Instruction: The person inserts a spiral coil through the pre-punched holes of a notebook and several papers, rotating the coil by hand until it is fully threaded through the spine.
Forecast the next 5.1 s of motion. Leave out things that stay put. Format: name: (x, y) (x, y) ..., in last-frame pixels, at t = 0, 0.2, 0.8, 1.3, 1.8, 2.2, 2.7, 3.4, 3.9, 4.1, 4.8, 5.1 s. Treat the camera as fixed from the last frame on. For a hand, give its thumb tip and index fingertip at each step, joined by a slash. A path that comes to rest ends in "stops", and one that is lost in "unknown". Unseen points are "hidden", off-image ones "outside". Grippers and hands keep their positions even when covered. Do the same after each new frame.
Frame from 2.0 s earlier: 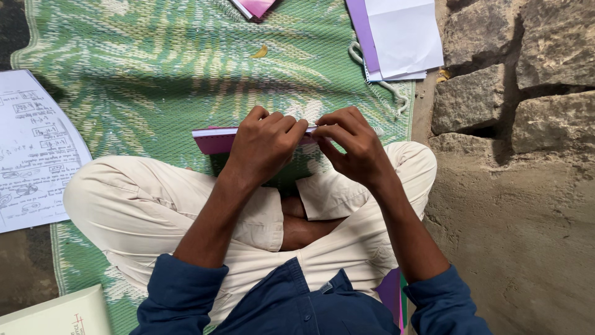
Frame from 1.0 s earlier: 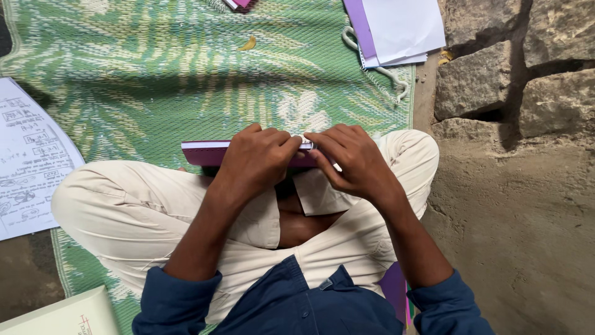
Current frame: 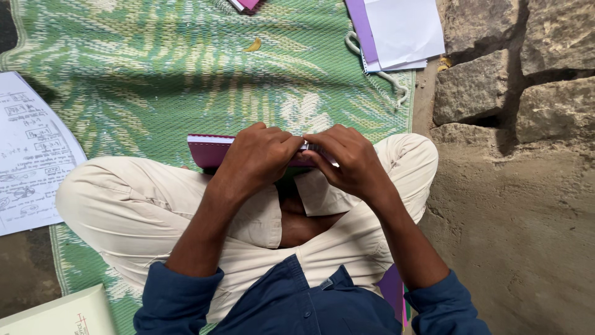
right hand: (306, 154)/(308, 137) (307, 153)/(309, 142) (314, 155)/(311, 138) (313, 152)/(311, 140) (310, 156)/(308, 137) (308, 158)/(310, 142) (305, 154)/(308, 143) (310, 156)/(309, 146) (306, 161)/(308, 154) (304, 162)/(303, 143) (305, 164)/(306, 145) (304, 162)/(305, 149)

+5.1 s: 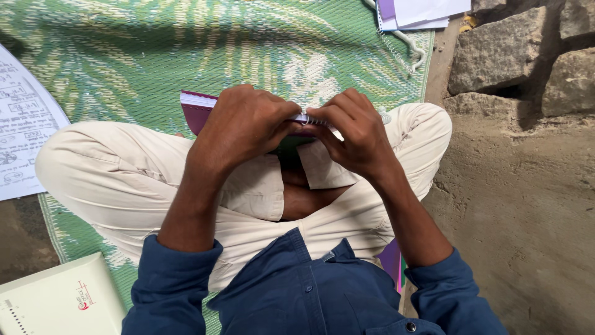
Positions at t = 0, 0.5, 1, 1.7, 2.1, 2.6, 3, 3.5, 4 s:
white spiral binding coil: (315, 120) (314, 120) (312, 121) (311, 124) (305, 120) (308, 123) (303, 116) (307, 121) (309, 124)
left hand: (300, 126)/(289, 118) (295, 127)/(286, 119) (293, 126)/(283, 119) (288, 126)/(282, 120) (287, 123)/(280, 121) (290, 127)/(284, 120) (285, 119)/(278, 117) stops

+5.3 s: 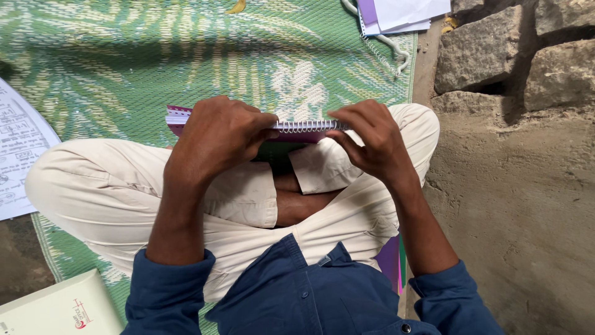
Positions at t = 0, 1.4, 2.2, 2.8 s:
white spiral binding coil: (314, 126) (298, 127) stops
left hand: (266, 134)/(266, 128) (283, 145)/(259, 132) (276, 136)/(260, 133) (275, 135)/(262, 133)
right hand: (328, 135)/(334, 118) (299, 133)/(302, 122) (310, 135)/(315, 120) (296, 140)/(300, 120)

